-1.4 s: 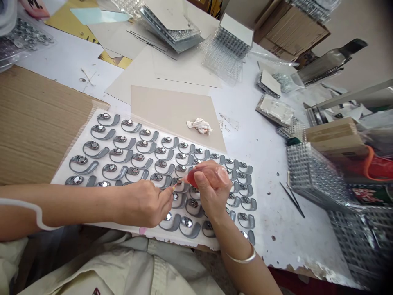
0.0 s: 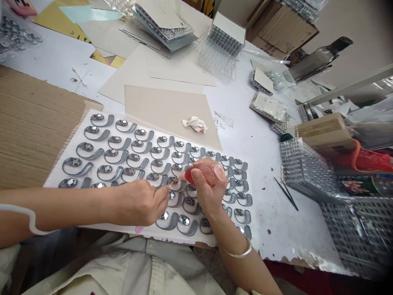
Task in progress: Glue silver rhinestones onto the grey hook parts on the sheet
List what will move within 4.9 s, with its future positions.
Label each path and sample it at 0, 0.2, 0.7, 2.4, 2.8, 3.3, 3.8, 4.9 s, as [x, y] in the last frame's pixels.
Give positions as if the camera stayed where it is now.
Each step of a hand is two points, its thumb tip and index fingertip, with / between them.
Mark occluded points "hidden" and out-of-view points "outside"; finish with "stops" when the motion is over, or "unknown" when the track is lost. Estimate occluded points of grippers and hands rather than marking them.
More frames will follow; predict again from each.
red glue squeeze bottle: [203, 174] [203, 174] [206, 176] [207, 183] [206, 184] [204, 186] [203, 186] [261, 174]
pink rhinestone picker pen: [152, 210] [153, 209] [153, 208] [150, 199] [150, 196] [151, 194] [150, 194] hidden
left hand: [161, 197]/[164, 195] [161, 197]/[164, 196] [159, 197]/[167, 195] [150, 191]/[163, 191] [157, 188]/[167, 190] stops
right hand: [193, 168]/[191, 172] [192, 168]/[192, 171] [194, 169]/[192, 177] [193, 177]/[195, 180] [193, 180]/[194, 181] [191, 181]/[192, 181] [189, 182]/[190, 182] [270, 165]/[254, 160]

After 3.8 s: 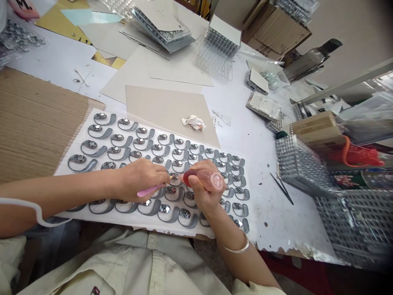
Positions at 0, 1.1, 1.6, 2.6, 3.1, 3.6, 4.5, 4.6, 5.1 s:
red glue squeeze bottle: [203, 179] [257, 167] [244, 202] [200, 183] [194, 182] [194, 182] stops
pink rhinestone picker pen: [153, 188] hidden [154, 239] [159, 232] stops
right hand: [189, 175]/[191, 176] [264, 158]/[250, 154] [238, 191]/[230, 196] [190, 174]/[190, 185] [182, 175]/[184, 183] [183, 176]/[184, 186] [183, 176]/[185, 182] [184, 177]/[186, 183] [187, 175]/[189, 182]

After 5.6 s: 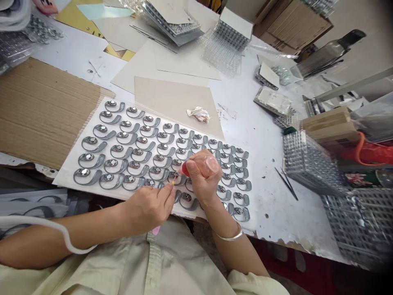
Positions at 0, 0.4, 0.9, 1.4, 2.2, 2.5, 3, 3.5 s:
red glue squeeze bottle: [199, 166] [202, 167] [205, 170] [206, 173] [202, 173] [202, 173] [201, 174] [211, 173]
pink rhinestone picker pen: [163, 208] [164, 208] [164, 207] [162, 206] [154, 187] [153, 184] [152, 185] [153, 188]
left hand: [166, 197]/[175, 190] [167, 197]/[175, 191] [163, 196]/[175, 191] [163, 195]/[174, 191] [165, 183]/[172, 183] [165, 182]/[171, 181] [165, 182]/[171, 181] [165, 185]/[173, 182]
right hand: [189, 160]/[190, 167] [191, 161]/[192, 169] [191, 164]/[192, 173] [190, 167]/[192, 178] [190, 167]/[191, 175] [189, 167]/[190, 174] [188, 168]/[189, 175] [203, 161]/[200, 171]

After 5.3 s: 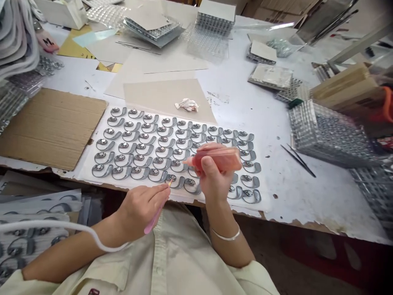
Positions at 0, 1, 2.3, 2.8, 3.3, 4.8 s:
red glue squeeze bottle: [215, 160] [188, 164] [190, 165] [192, 165] [193, 166] [192, 172]
pink rhinestone picker pen: [157, 211] [160, 211] [160, 212] [160, 212] [160, 211] [150, 195]
left hand: [160, 199]/[171, 193] [163, 199]/[170, 193] [162, 200]/[170, 194] [163, 200]/[170, 193] [161, 200]/[170, 194] [158, 189]/[167, 187]
right hand: [199, 156]/[200, 155] [174, 163]/[179, 167] [177, 161]/[181, 167] [179, 161]/[183, 168] [180, 162]/[183, 169] [179, 168]/[182, 175]

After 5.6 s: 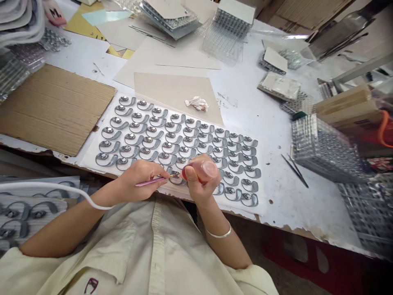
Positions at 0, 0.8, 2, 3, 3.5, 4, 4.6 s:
red glue squeeze bottle: [200, 170] [234, 172] [223, 172] [223, 172] [222, 173] [224, 174] [226, 175]
pink rhinestone picker pen: [153, 182] [153, 183] [184, 208] stops
left hand: [166, 179]/[170, 179] [164, 181]/[170, 180] [187, 200]/[197, 196] [183, 199]/[196, 196] stops
right hand: [187, 166]/[188, 171] [234, 162]/[227, 167] [211, 167]/[213, 175] [210, 167]/[212, 172] [209, 167]/[211, 174] [210, 168]/[212, 174] [213, 167]/[215, 175]

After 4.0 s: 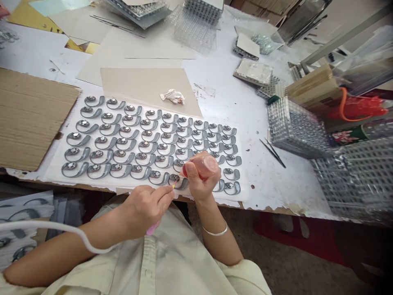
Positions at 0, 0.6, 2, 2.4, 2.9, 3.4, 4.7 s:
red glue squeeze bottle: [200, 167] [201, 168] [202, 169] [203, 169] [205, 175] [209, 180] [205, 181]
pink rhinestone picker pen: [161, 211] [160, 210] [159, 209] [157, 206] [153, 193] [150, 188] [149, 186]
left hand: [161, 200]/[175, 194] [159, 201]/[174, 194] [161, 198]/[175, 193] [163, 193]/[173, 193] [163, 188]/[171, 189] [162, 185]/[170, 184] [162, 184]/[168, 183]
right hand: [186, 163]/[188, 169] [188, 162]/[192, 170] [188, 164]/[190, 172] [188, 165]/[190, 174] [190, 170]/[192, 176] [202, 172]/[200, 175] [198, 176]/[194, 181]

